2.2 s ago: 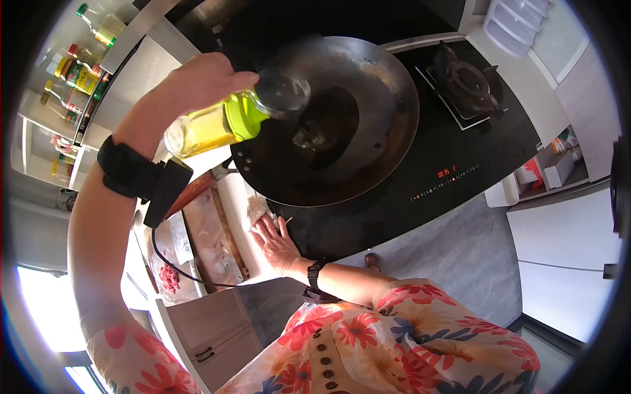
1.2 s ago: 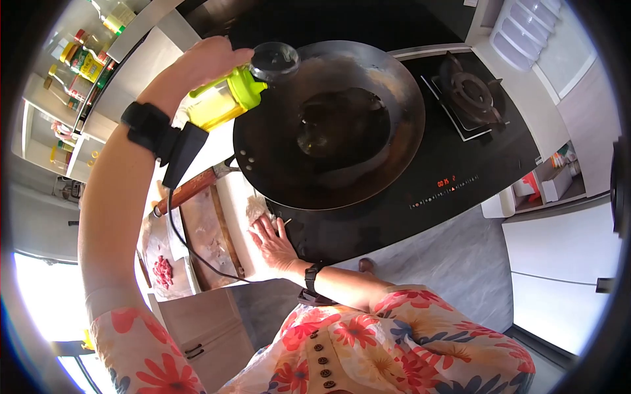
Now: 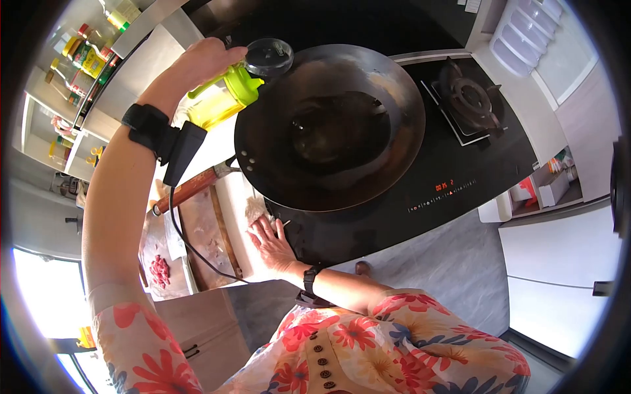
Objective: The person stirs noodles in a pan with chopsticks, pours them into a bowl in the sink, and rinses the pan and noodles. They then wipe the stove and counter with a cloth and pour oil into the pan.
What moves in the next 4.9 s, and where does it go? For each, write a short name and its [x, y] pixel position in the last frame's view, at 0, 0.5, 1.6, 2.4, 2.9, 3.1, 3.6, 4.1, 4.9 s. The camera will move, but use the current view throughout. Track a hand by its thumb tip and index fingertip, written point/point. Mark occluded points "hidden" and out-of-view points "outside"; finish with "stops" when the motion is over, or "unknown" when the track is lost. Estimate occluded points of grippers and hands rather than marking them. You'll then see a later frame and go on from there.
glass oil dispenser with green lid: [223, 97] [239, 136] [216, 116] [97, 207] [87, 179] [92, 165] [110, 148] [114, 147] [111, 153]
left hand: [249, 49]/[221, 71] [269, 86]/[235, 104] [141, 98]/[148, 145] [69, 208]/[79, 229] [68, 180]/[76, 193] [76, 166]/[84, 175] [94, 148]/[100, 153] [99, 143]/[105, 150] [96, 183]/[100, 180]

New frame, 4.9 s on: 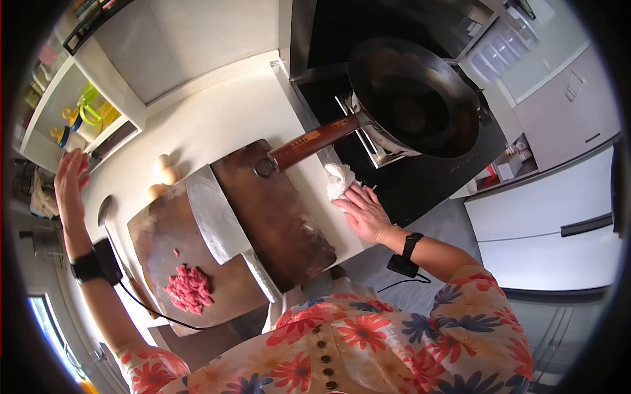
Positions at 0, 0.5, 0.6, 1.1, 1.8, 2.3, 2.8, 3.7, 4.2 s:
white cloth: [339, 181] [343, 192] [356, 211] [413, 204] [368, 267] [328, 211] stops
black wok with wooden handle: [413, 98] [413, 98] [413, 98] [413, 98] [413, 98] [413, 98] [420, 100] [425, 106] [427, 109]
left hand: [76, 154]/[81, 151] [319, 283]/[319, 282] [353, 281]/[352, 280] unknown
right hand: [349, 215]/[337, 201] [354, 220]/[347, 213] [369, 235]/[363, 231] [414, 224]/[411, 216] [368, 248]/[358, 250] [334, 233]/[331, 213] stops

